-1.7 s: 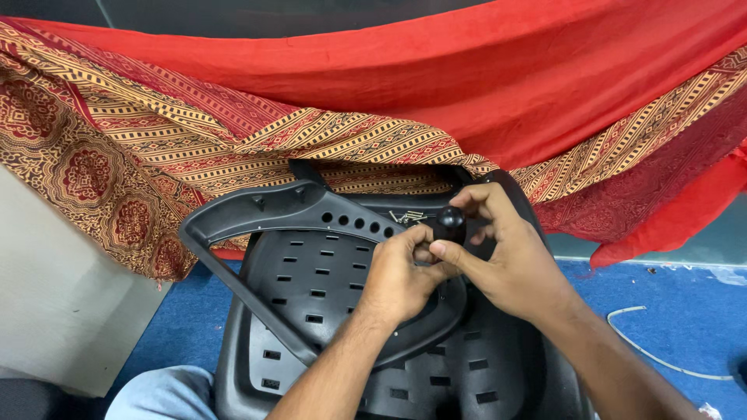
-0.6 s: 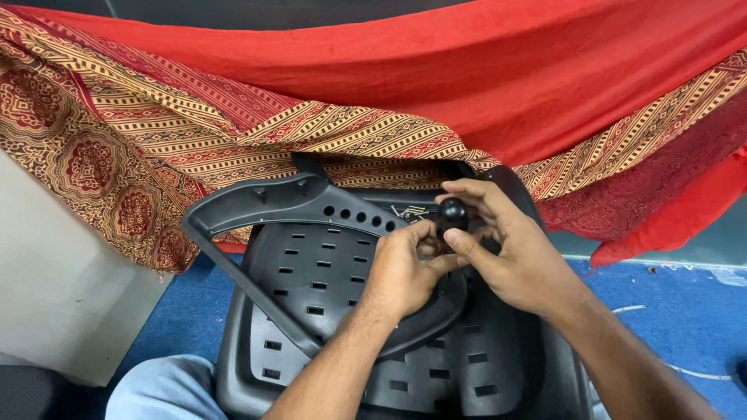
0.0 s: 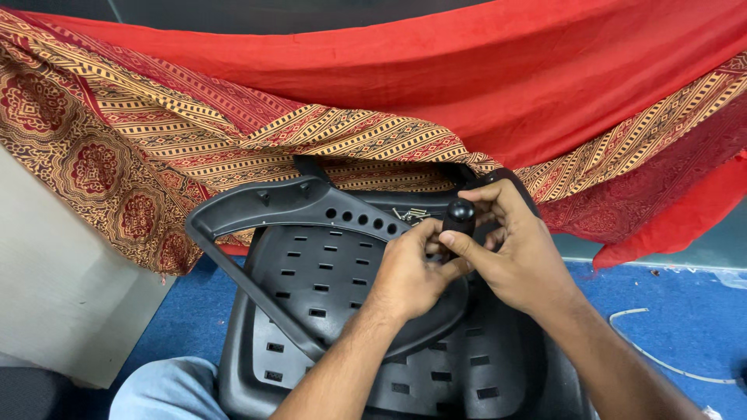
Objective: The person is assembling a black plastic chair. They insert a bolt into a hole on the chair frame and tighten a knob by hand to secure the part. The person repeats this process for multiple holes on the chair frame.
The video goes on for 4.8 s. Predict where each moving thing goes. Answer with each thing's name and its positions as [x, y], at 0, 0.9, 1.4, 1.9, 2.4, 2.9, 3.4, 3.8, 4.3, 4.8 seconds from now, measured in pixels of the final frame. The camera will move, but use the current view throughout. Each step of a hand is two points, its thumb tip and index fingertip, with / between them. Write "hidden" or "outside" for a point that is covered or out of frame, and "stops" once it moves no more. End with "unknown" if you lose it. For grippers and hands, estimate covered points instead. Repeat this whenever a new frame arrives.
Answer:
black-handled screwdriver: [458, 222] [462, 219] [461, 211] [438, 227] [435, 230] [421, 237] [416, 242] [414, 242] [407, 245] [405, 245]
left hand: [470, 265]/[454, 239] [471, 264]/[455, 246] [470, 253]/[456, 236] [452, 277]/[420, 261] [414, 293]/[412, 260] [421, 289]/[404, 275] [420, 289]/[410, 271] [415, 290]/[407, 272] [406, 290]/[398, 288] [416, 288]/[407, 273]
right hand: [446, 239]/[465, 199] [449, 235]/[465, 195] [455, 230]/[455, 182] [428, 242]/[438, 181] [426, 239]/[436, 195] [413, 252]/[418, 206] [408, 258]/[411, 213] [411, 258]/[410, 214] [413, 262]/[401, 213] [405, 261]/[404, 215]

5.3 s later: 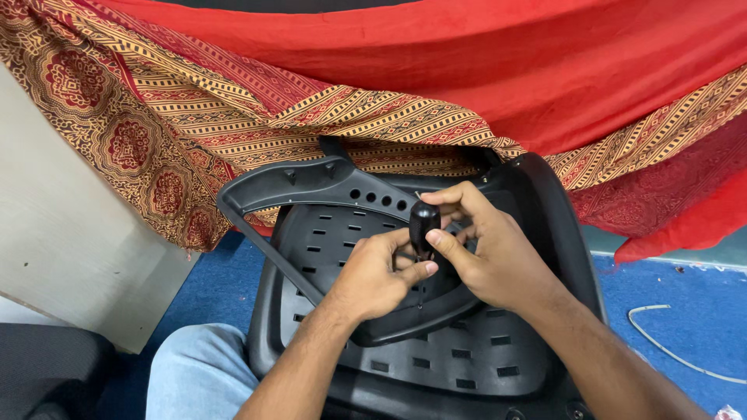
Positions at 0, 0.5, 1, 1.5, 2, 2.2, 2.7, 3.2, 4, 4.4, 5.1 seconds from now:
black-handled screwdriver: [424, 229] [419, 224] [430, 230] [438, 236] stops
left hand: [434, 271]/[427, 250] [435, 263]/[428, 246] [437, 272]/[434, 253] [439, 283]/[428, 254] [436, 279]/[432, 255] [436, 280]/[435, 257] [448, 284]/[417, 266] [443, 282]/[429, 261] [441, 280]/[430, 255] [450, 283]/[418, 262] [440, 278]/[432, 249]
right hand: [432, 237]/[425, 200] [430, 237]/[413, 191] [424, 240]/[429, 204] [417, 250]/[449, 215] [429, 250]/[427, 213] [427, 249]/[431, 214] [420, 254]/[435, 219] [435, 244]/[432, 212] [440, 240]/[431, 210] [429, 240]/[440, 212] [437, 238]/[442, 211]

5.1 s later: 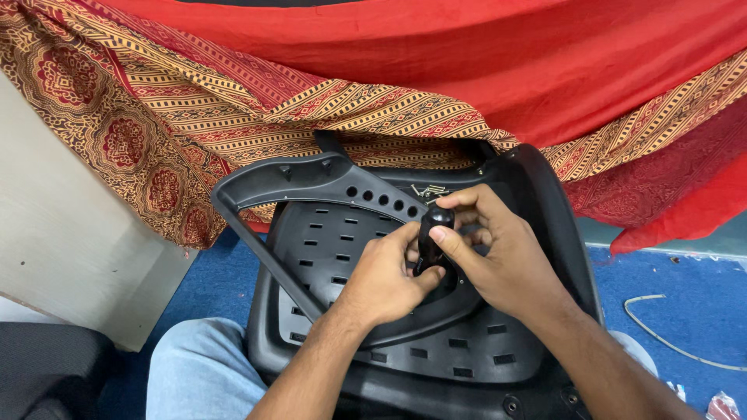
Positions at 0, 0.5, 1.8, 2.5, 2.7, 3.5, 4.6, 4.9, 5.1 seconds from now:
right hand: [437, 234]/[442, 207] [440, 235]/[437, 205] [435, 238]/[442, 211] [432, 240]/[434, 211] [431, 241]/[443, 214] [445, 235]/[438, 199] [438, 243]/[423, 216] [435, 246]/[428, 223] [431, 246]/[430, 223]

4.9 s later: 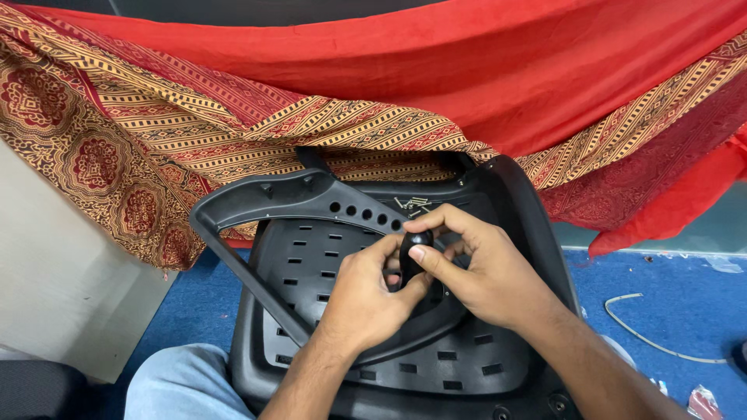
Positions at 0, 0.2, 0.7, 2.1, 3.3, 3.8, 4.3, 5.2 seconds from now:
left hand: [430, 278]/[417, 258] [438, 281]/[413, 244] [429, 273]/[418, 249] [434, 288]/[417, 253] stops
right hand: [416, 257]/[409, 234] [412, 258]/[411, 234] [422, 252]/[409, 213] [412, 259]/[407, 233] [411, 265]/[413, 239] stops

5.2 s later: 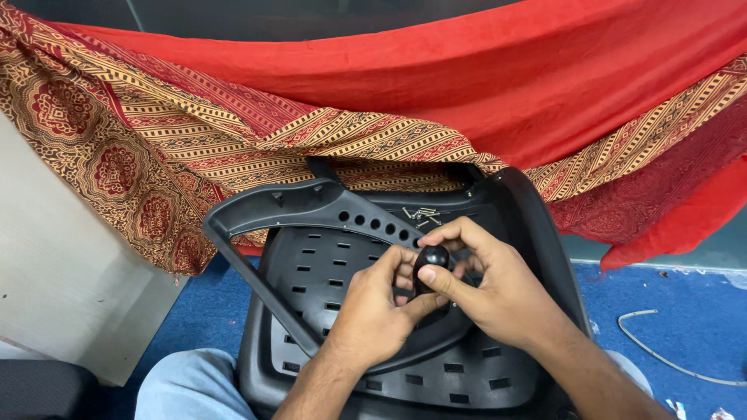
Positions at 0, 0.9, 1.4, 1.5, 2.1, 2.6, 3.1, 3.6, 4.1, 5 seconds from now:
left hand: [445, 299]/[425, 274] [440, 298]/[427, 272] [442, 299]/[425, 256] [441, 301]/[421, 273] [436, 299]/[432, 267] [441, 298]/[427, 270] [448, 306]/[430, 265] [447, 300]/[435, 269] [452, 303]/[435, 274] [444, 299]/[429, 270]
right hand: [424, 276]/[424, 248] [425, 276]/[423, 245] [426, 271]/[423, 246] [425, 274]/[422, 245] [429, 275]/[419, 239] [432, 277]/[426, 238] [436, 275]/[430, 244] [445, 273]/[433, 244] [440, 277]/[438, 250] [438, 275]/[424, 243]

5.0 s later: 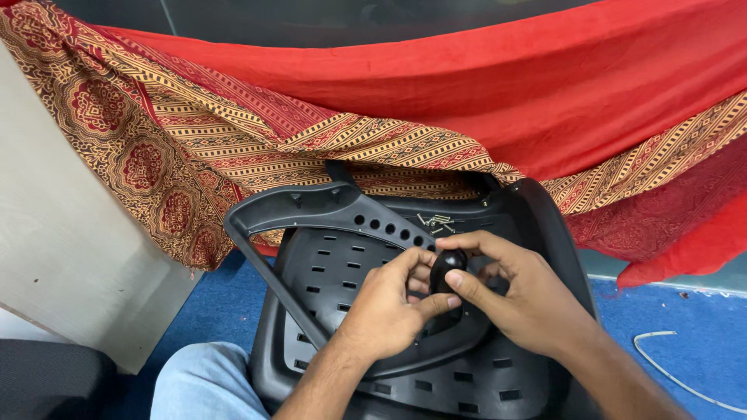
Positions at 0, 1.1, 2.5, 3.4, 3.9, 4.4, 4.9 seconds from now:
right hand: [453, 280]/[440, 247] [455, 270]/[446, 249] [439, 280]/[449, 251] [437, 278]/[445, 251] [434, 269]/[444, 247] [446, 267]/[436, 243] [434, 275]/[433, 251]

